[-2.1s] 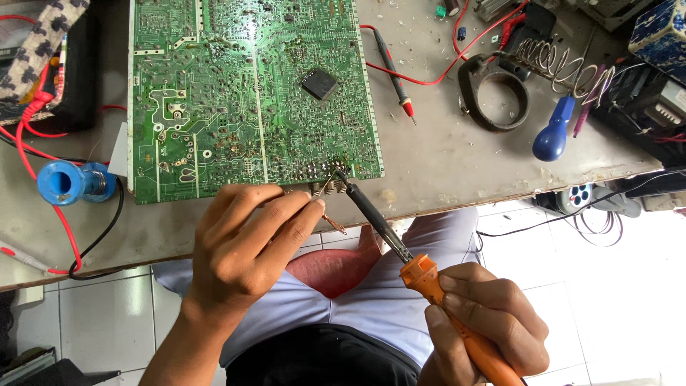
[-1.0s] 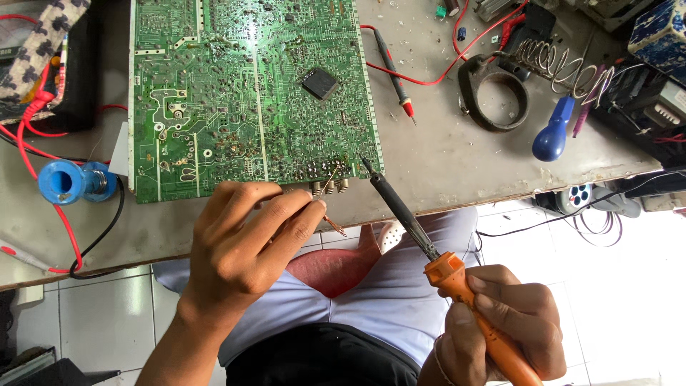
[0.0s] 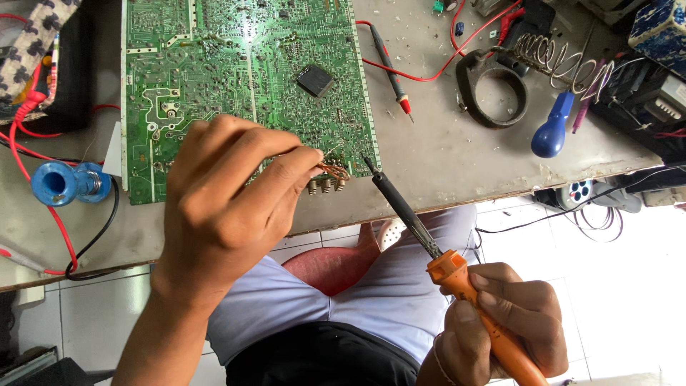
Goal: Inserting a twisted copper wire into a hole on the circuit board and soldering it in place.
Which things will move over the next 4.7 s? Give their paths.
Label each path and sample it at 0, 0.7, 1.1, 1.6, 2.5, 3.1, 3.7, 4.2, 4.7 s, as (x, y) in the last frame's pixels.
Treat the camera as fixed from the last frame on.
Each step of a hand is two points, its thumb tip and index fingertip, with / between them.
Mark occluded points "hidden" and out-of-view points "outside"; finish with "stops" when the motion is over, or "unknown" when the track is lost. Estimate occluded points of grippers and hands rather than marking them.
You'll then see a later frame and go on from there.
orange-handled soldering iron: (446, 267) (430, 269) (422, 267) (417, 271) (411, 269) (432, 266) (420, 264) (429, 274) (416, 270)
twisted copper wire: (326, 168) (319, 205) (316, 204) (314, 204) (315, 198) (175, 125) stops
blue solder spool: (71, 183) (71, 183) (71, 183) (71, 183) (71, 183) (71, 183) outside (281, 162) (284, 162)
left hand: (309, 149)/(311, 162) (302, 187)/(307, 201) (299, 189)/(304, 203) (297, 189)/(302, 203) (302, 191)/(307, 195) (33, 133)/(70, 119) outside (293, 184)/(286, 134) (297, 185)/(288, 133)
right hand: (473, 304)/(486, 315) (455, 303)/(470, 313) (445, 302)/(460, 307) (436, 307)/(453, 311) (424, 309)/(439, 315) (454, 307)/(429, 274) (442, 297)/(448, 315) (451, 310)/(461, 318) (437, 302)/(448, 316)

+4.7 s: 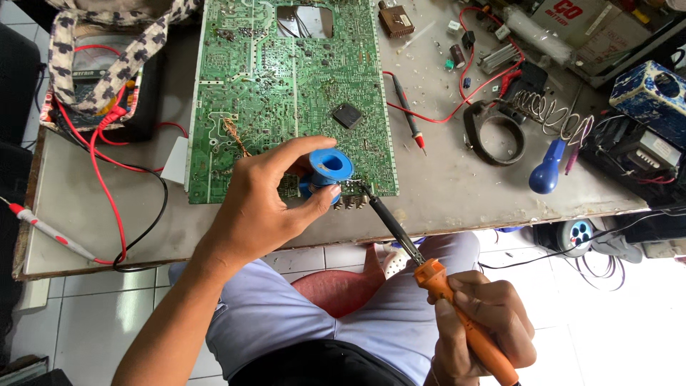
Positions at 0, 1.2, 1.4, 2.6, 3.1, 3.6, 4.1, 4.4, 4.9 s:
orange-handled soldering iron: (429, 273) (423, 275) (421, 276) (411, 278) stops
blue solder spool: (326, 174) (328, 170) (327, 170) (340, 178) (344, 177) (346, 179) (352, 173) (354, 176) (358, 175)
left hand: (335, 193)/(333, 151) (334, 188)/(334, 148) (334, 188)/(332, 147) (343, 195)/(344, 153) (347, 196)/(350, 155) (348, 198)/(351, 157) (355, 194)/(359, 152) (357, 196)/(362, 155) (362, 196)/(366, 154)
right hand: (447, 301)/(456, 315) (438, 303)/(450, 317) (436, 305)/(448, 317) (416, 308)/(428, 317) (421, 306)/(431, 316) stops

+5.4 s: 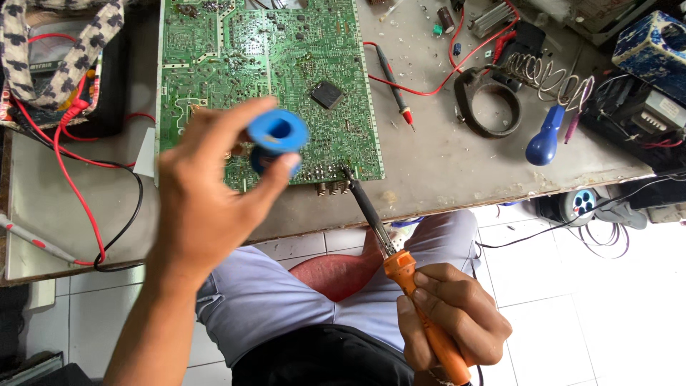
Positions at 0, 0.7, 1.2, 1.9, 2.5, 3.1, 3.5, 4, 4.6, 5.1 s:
twisted copper wire: (197, 109) (197, 109) (197, 109) (206, 145) (254, 143) (300, 132) (317, 128) (324, 123) (322, 120) (313, 129)
blue solder spool: (277, 140) (48, 169) (84, 146) (109, 143) stops
left hand: (294, 160)/(271, 111) (59, 180)/(19, 138) (102, 157)/(63, 122) (196, 148)/(221, 138) (246, 153)/(268, 154) (297, 144)/(309, 134) (308, 142)/(320, 133) (314, 139)/(327, 133) (311, 140)/(328, 142) (310, 161)/(313, 163)

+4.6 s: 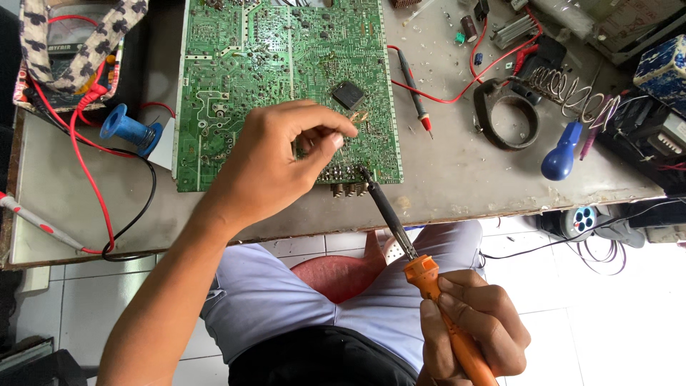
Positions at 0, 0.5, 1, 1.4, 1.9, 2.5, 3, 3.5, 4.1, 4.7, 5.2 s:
orange-handled soldering iron: (420, 269) (421, 269) (420, 269) (419, 270) (417, 272) (415, 274) (418, 275) (418, 279) (417, 281) (424, 284) (439, 287)
twisted copper wire: (353, 120) (340, 129) (337, 160) stops
left hand: (338, 140)/(355, 143) (333, 161)/(336, 163) (332, 155)/(333, 168) (323, 154)/(324, 173) (326, 156)/(322, 173) (325, 156)/(321, 171) (327, 157)/(319, 176) (323, 158)/(318, 180) stops
right hand: (427, 302)/(443, 314) (429, 300)/(445, 313) (429, 303)/(442, 317) (428, 302)/(442, 316) (425, 304)/(438, 316) (423, 307)/(434, 317) (422, 305)/(439, 316) (427, 312)/(440, 318) (426, 312)/(439, 322) (436, 311)/(447, 325) (461, 313)/(464, 329)

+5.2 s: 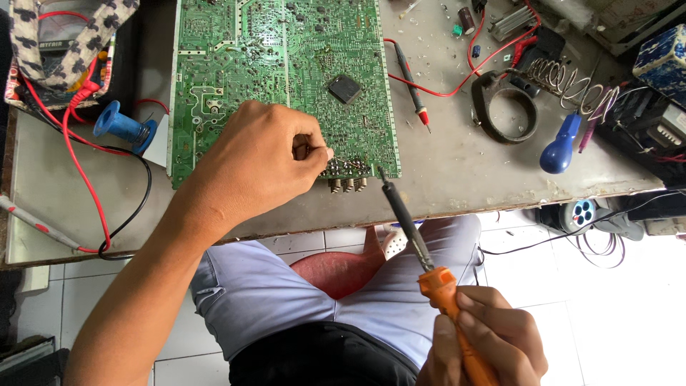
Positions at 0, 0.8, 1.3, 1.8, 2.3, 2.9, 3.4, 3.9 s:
orange-handled soldering iron: (436, 282) (464, 276) (462, 276) (476, 267) (528, 161) (546, 163) (568, 268) (432, 328)
twisted copper wire: (333, 160) (335, 160) (334, 160) (335, 158) (345, 154) (322, 153) (312, 160) (303, 165)
left hand: (317, 154)/(310, 177) (321, 155)/(315, 173) (320, 155)/(315, 172) (325, 155)/(316, 173) (343, 156)/(331, 169) (336, 167)/(343, 170) unknown
right hand: (459, 308)/(461, 324) (476, 316)/(496, 316) (470, 327)/(491, 318) (499, 308)/(507, 311) (553, 203)/(570, 209) (556, 190)/(559, 180) (572, 242)/(598, 244) (306, 239)/(293, 243)

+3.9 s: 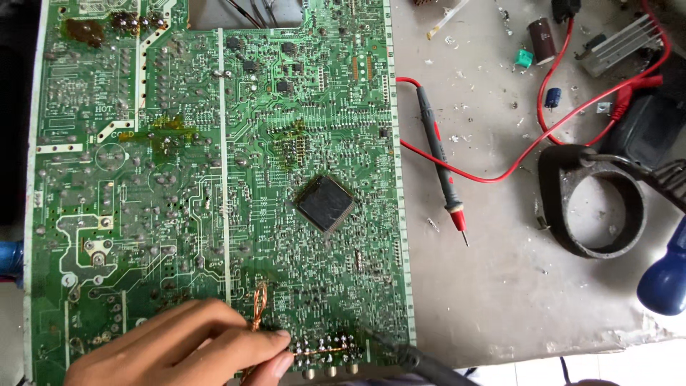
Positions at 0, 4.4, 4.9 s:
twisted copper wire: (257, 320) outside outside
left hand: (280, 339)/(291, 342) outside/(250, 384) (249, 379)/(268, 368)

